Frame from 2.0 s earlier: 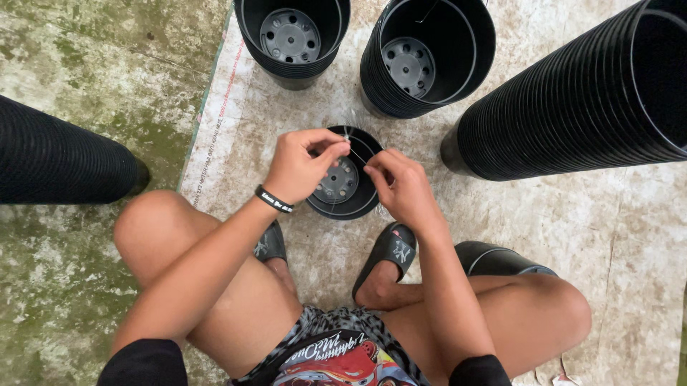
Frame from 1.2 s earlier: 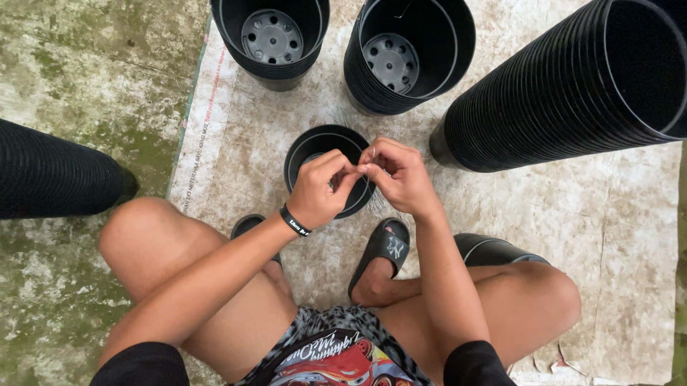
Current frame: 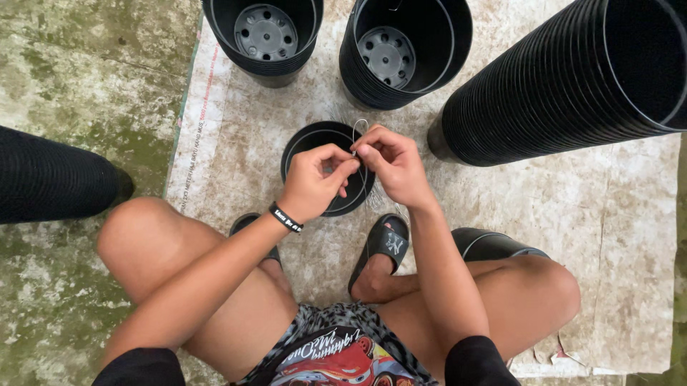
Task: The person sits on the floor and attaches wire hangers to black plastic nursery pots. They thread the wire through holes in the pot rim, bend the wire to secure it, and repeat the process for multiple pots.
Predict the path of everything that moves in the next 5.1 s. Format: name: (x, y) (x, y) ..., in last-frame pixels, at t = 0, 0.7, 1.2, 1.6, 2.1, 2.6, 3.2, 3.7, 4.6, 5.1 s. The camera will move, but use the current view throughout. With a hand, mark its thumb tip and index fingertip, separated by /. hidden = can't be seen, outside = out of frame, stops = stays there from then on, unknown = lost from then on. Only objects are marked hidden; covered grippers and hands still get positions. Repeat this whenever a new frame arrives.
three-strand wire hanger: (356, 163) (351, 168) (355, 166) (350, 166) (343, 155) (337, 154) (342, 148) (339, 153) (348, 157) (352, 171)
left hand: (354, 165)/(354, 167) (346, 164)/(354, 157) (346, 165)/(346, 157) (343, 162)/(341, 156) (333, 154)/(340, 145) (332, 154)/(337, 146) (337, 155)/(327, 139) (337, 153)/(331, 141) (342, 164)/(341, 157) (341, 173)/(340, 170)
right hand: (361, 148)/(358, 151) (363, 167)/(362, 155) (361, 166)/(358, 158) (348, 171)/(341, 157) (348, 163)/(347, 161) (345, 169)/(346, 163) (349, 159)/(346, 162) (343, 163)/(342, 164) (352, 157)/(356, 153) (354, 173)/(360, 171)

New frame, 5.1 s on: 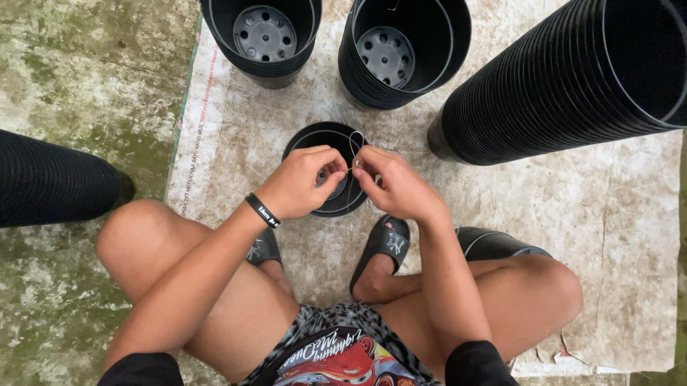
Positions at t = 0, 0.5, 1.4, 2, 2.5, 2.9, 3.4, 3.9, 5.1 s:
three-strand wire hanger: (352, 172) (347, 168) (350, 185) (342, 164) (343, 159) (338, 154) (303, 117) (314, 127) (319, 123)
left hand: (341, 174)/(341, 170) (343, 174)/(340, 168) (345, 185)/(343, 179) (337, 165)/(336, 158) (335, 158)/(332, 150) (332, 148)/(332, 146) (254, 94)/(254, 97) (264, 99)/(269, 103) (291, 101)/(296, 96)
right hand: (354, 174)/(361, 171) (356, 170)/(357, 170) (350, 189)/(346, 185) (346, 172)/(347, 172) (353, 163)/(356, 162) (346, 164)/(348, 164) (446, 148)/(453, 133) (419, 148)/(419, 136) (392, 181)/(387, 177)

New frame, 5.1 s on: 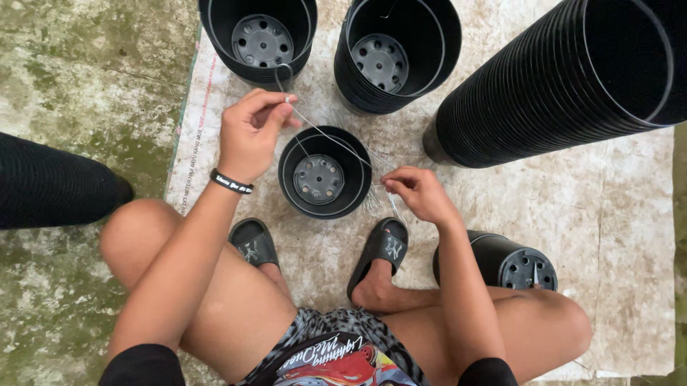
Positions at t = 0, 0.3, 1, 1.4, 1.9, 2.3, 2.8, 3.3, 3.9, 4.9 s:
three-strand wire hanger: (317, 129) (317, 128) (354, 139) (407, 131) (410, 126) (412, 129) (422, 158) (375, 89) (364, 87) (329, 27)
left hand: (289, 107)/(293, 103) (291, 108)/(297, 101) (353, 151)/(358, 126) (309, 153)/(308, 159) (294, 148)/(299, 139) (288, 148)/(291, 145) (296, 189)/(298, 191) (268, 148)/(270, 147) (247, 134)/(247, 134) (258, 107)/(287, 117)
right hand: (389, 185)/(384, 181) (399, 178)/(394, 176) (360, 144)/(354, 139) (445, 118)/(439, 129) (461, 116)/(451, 126) (460, 117)/(450, 128) (485, 132)/(470, 146) (425, 145)/(420, 125) (404, 174)/(400, 176) (391, 138)/(386, 144)

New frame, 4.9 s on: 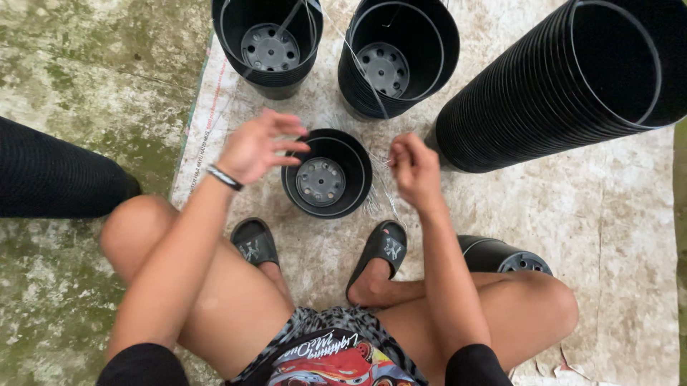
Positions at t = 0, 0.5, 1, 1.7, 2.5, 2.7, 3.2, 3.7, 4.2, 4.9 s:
three-strand wire hanger: (338, 38) (355, 81) (352, 89) (336, 110) (345, 122) (310, 120) (233, 154) (219, 168) (220, 175) (303, 146)
black plastic nursery pot: (326, 174) (326, 174) (326, 174) (326, 174) (328, 177) (317, 181) (280, 200) (282, 200) (283, 197) (301, 185)
left hand: (267, 112)/(295, 123) (232, 118)/(255, 121) (250, 131)/(255, 124) (244, 157)/(253, 157) (301, 164)/(297, 167) (283, 166)/(280, 168) (256, 176)/(254, 178) (259, 178)/(257, 178) (260, 175)/(257, 176) (269, 167)/(266, 170)
right hand: (396, 145)/(391, 150) (429, 138)/(425, 144) (423, 143)/(421, 151) (398, 186)/(393, 182) (376, 148)/(373, 149) (362, 154)/(360, 154) (307, 187)/(305, 185) (306, 192)/(304, 188) (312, 192)/(309, 189) (344, 168)/(342, 162)

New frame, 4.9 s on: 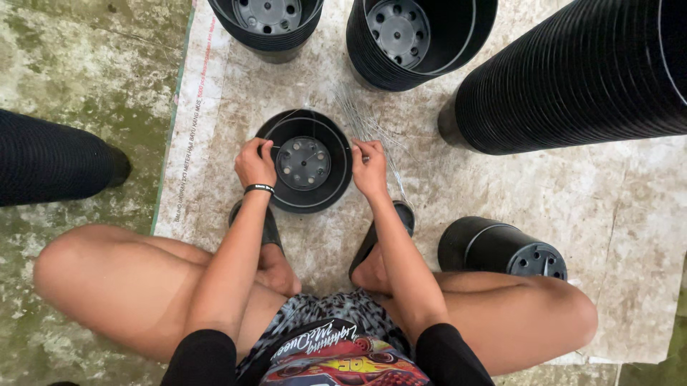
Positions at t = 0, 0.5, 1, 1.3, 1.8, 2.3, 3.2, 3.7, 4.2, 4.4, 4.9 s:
three-strand wire hanger: (306, 113) (329, 108) (330, 104) (329, 99) (335, 100) (335, 109) (314, 87) (285, 58) (295, 76) stops
black plastic nursery pot: (304, 161) (318, 157) (317, 158) (317, 158) (318, 159) (318, 158) (319, 151) (313, 149) (306, 159) stops
left hand: (269, 136)/(266, 139) (289, 134)/(285, 137) (288, 136)/(285, 139) (291, 135)/(286, 141) (292, 135)/(286, 142) (289, 134)/(285, 141) (257, 122)/(251, 122) (265, 136)/(259, 137) (280, 139)/(276, 142) stops
right hand: (351, 139)/(350, 132) (367, 137)/(368, 127) (357, 146)/(362, 132) (351, 140)/(360, 133) (355, 136)/(361, 135) (357, 129)/(365, 136) (254, 171)/(276, 132) (310, 165)/(309, 153) (324, 161)/(329, 153) stops

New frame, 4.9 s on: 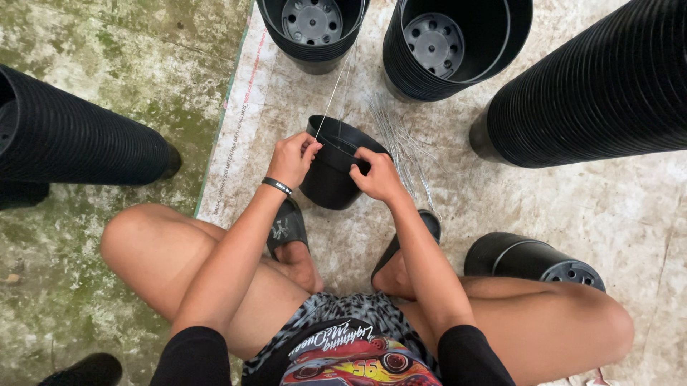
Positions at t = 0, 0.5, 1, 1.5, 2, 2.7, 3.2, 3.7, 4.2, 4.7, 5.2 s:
three-strand wire hanger: (336, 88) (337, 89) (339, 88) (340, 85) (332, 98) (325, 103) (329, 104) (324, 104) (315, 104) (311, 102) (322, 101)
black plastic nursery pot: (339, 163) (341, 164) (340, 164) (343, 165) (348, 153) (355, 148) (348, 171) stops
left hand: (319, 141)/(314, 143) (318, 140)/(312, 142) (320, 141)/(314, 141) (314, 144)/(309, 144) (327, 180)/(323, 164) (342, 193)/(339, 182) (342, 184)/(339, 173) (340, 186)/(336, 184) (348, 183)/(338, 182) (345, 188)/(338, 181) (355, 180)/(348, 177)
right hand: (352, 166)/(358, 161) (352, 166)/(358, 162) (351, 168)/(357, 163) (325, 175)/(338, 171) (353, 192)/(360, 188) (355, 194)/(356, 190) (355, 195)/(355, 186) (353, 196)/(351, 187) (350, 186)/(352, 183) (349, 189)/(349, 187) (357, 185)/(355, 178)

